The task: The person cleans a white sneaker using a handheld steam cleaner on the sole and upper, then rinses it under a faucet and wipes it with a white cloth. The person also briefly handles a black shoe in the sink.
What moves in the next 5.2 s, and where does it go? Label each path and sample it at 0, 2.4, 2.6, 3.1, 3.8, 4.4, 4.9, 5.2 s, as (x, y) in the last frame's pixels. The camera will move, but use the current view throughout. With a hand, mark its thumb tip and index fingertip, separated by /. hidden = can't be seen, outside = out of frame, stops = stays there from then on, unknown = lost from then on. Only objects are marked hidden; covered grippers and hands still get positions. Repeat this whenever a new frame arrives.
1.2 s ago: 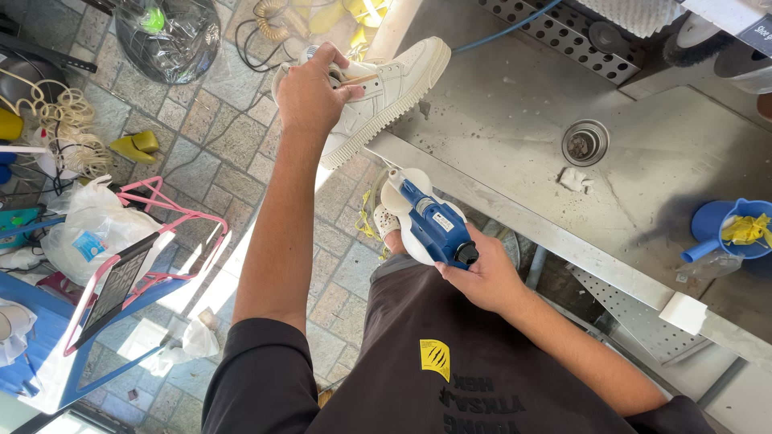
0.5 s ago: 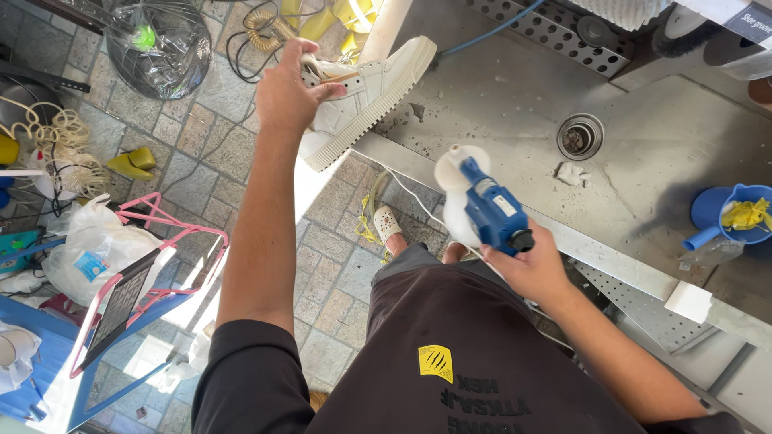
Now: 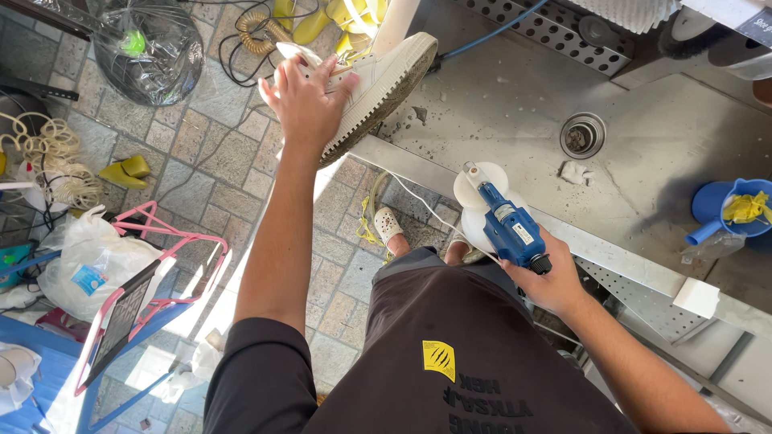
white sneaker: (368, 90) (502, 51) (549, 41) outside outside outside outside outside
left hand: (357, 80)/(330, 57) (457, 53)/(459, 42) (510, 32)/(515, 28) (739, 191)/(749, 206) outside outside outside outside

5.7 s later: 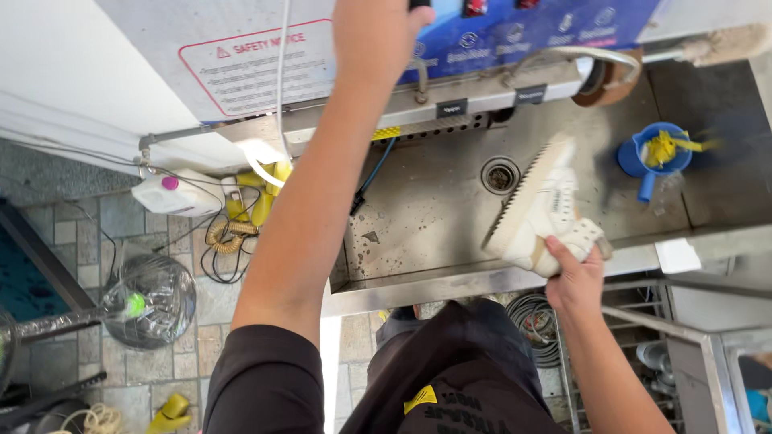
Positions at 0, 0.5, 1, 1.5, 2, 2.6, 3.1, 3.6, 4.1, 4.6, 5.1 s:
white sneaker: (543, 211) (395, 181) (365, 175) (353, 161) (335, 143) (331, 147) (327, 154) (334, 155) (335, 159) (332, 163) (336, 154)
right hand: (550, 244)/(565, 224) (424, 181)/(419, 170) (380, 183)/(377, 163) (395, 171)/(394, 176) (309, 165)/(345, 116) (300, 141)/(331, 106) (305, 107)/(320, 108) (321, 160)/(347, 127) (345, 189)/(357, 150) (348, 195)/(361, 157) (347, 139)/(343, 144)

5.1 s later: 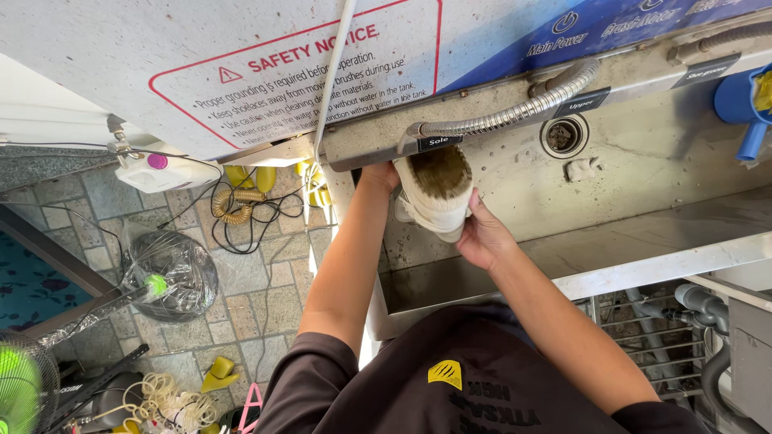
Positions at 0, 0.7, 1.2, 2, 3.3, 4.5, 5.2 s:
white sneaker: (434, 190) (425, 189) (422, 190) (427, 182) (443, 195) (406, 266) (359, 343)
left hand: (375, 126)/(400, 123) (380, 130)/(400, 126) (387, 136)/(404, 133) (374, 133)/(396, 125) (381, 154)/(395, 132) (383, 276)/(380, 247) (383, 341)/(312, 325)
right hand: (474, 190)/(453, 186) (450, 172)/(440, 160) (443, 163)/(434, 159) (458, 181)/(435, 168) (481, 214)/(457, 209) (500, 191)/(508, 170) (599, 15)/(617, 6)

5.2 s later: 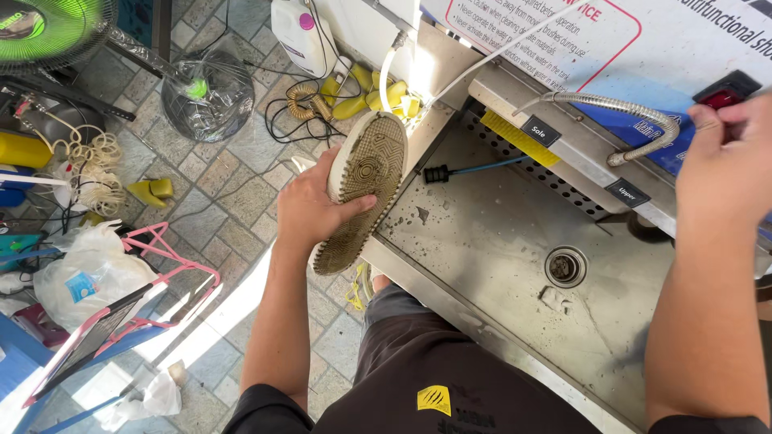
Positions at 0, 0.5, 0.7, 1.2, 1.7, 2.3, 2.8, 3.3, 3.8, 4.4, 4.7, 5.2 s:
white sneaker: (359, 190) (301, 219) (291, 224) (267, 248) (322, 214) (345, 191) (344, 188) (341, 190) (342, 190) (342, 192) (343, 190) (353, 186)
blue spray gun with white tank: hidden hidden hidden (385, 103) (449, 243) (485, 274) (473, 265) (466, 263) (465, 258) (478, 254) (476, 252) (468, 250)
left hand: (377, 203)/(343, 149) (313, 222)/(285, 183) (301, 227)/(273, 196) (273, 241)/(246, 212) (340, 220)/(315, 176) (368, 190)/(344, 156) (346, 183)/(339, 169) (334, 188)/(336, 168) (336, 186)/(338, 172) (342, 226)/(335, 171) (329, 212)/(333, 171) (348, 222)/(338, 177)
right hand: (710, 120)/(726, 119) (640, 83)/(669, 58) (576, 57)/(606, 18) (368, 177)/(374, 140) (447, 281)/(447, 274) (480, 309)/(484, 303) (473, 302)/(474, 288) (467, 298)/(471, 278) (463, 292)/(467, 272) (473, 288)/(474, 280) (470, 286)/(473, 275) (467, 283)/(471, 275)

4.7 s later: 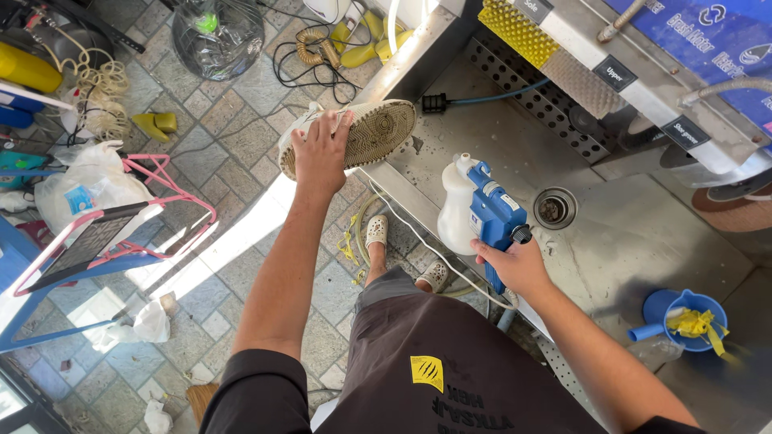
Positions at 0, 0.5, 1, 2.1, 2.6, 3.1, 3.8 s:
white sneaker: (352, 137) (364, 133) (367, 139) (370, 135) (367, 133) stops
blue spray gun with white tank: (485, 212) (476, 210) (475, 212) (480, 209) (468, 218) (469, 213) (471, 211)
left hand: (334, 160)/(344, 115) (354, 171)/(350, 121) (355, 179)/(351, 129) (340, 174)/(336, 131) stops

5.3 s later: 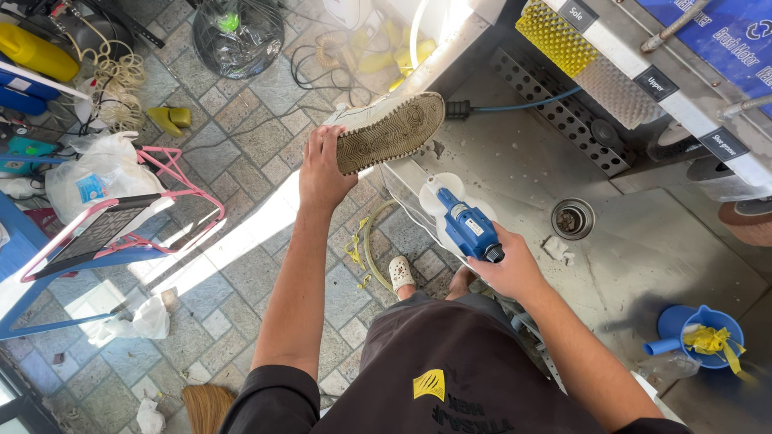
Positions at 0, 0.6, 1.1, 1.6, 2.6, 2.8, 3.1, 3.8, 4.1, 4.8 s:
blue spray gun with white tank: (464, 224) (467, 222) (465, 221) (468, 230) (455, 234) (456, 232) (453, 231) (456, 221) (460, 219) (443, 228)
left hand: (353, 177)/(339, 129) (350, 178)/(339, 131) (350, 180)/(338, 131) (359, 175)/(333, 127) (365, 178)/(339, 124) stops
right hand: (469, 260)/(472, 230) (471, 259)/(474, 228) (469, 258)/(473, 226) (473, 265)/(477, 231) (461, 270)/(463, 245) (457, 265)/(461, 242) (452, 267)/(452, 248) (456, 261)/(455, 247) (458, 257)/(460, 244) (447, 263)/(449, 243)

